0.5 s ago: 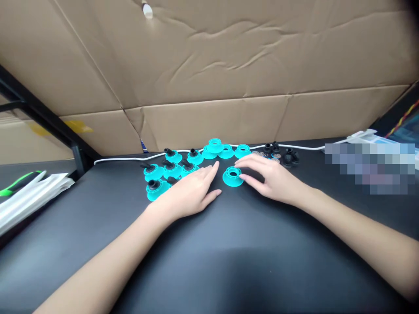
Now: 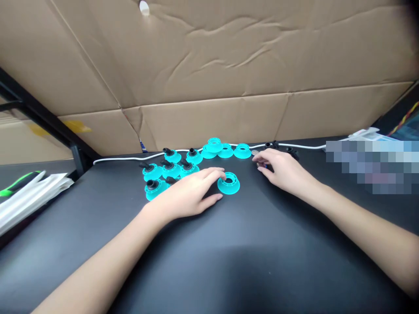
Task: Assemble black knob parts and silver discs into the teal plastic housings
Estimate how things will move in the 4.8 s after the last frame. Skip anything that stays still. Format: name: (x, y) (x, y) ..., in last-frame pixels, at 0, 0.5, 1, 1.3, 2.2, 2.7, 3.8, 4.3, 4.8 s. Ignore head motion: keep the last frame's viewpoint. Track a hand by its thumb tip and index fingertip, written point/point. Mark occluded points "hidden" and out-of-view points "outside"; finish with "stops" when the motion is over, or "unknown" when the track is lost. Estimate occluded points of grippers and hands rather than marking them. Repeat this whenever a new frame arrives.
teal plastic housing: (228, 183) (231, 188) (230, 188) (230, 188) (231, 188) (231, 188) (234, 191) stops
small silver disc: hidden (258, 170) (252, 171) (250, 169) (250, 167) (244, 176) (236, 184) (236, 187) (234, 188)
right hand: (261, 166)/(253, 163) (253, 172)/(248, 166) (252, 174)/(243, 169) (253, 170)/(247, 169) (251, 165)/(250, 162) (248, 173)/(242, 177) (242, 185)/(236, 189) (244, 187)/(236, 192) (244, 194)/(234, 194)

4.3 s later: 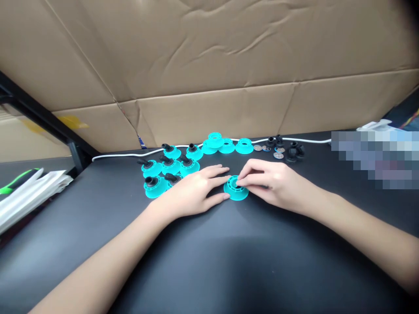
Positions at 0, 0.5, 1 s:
right hand: (246, 185)/(238, 190) (247, 192)/(236, 192) (259, 178)/(250, 169)

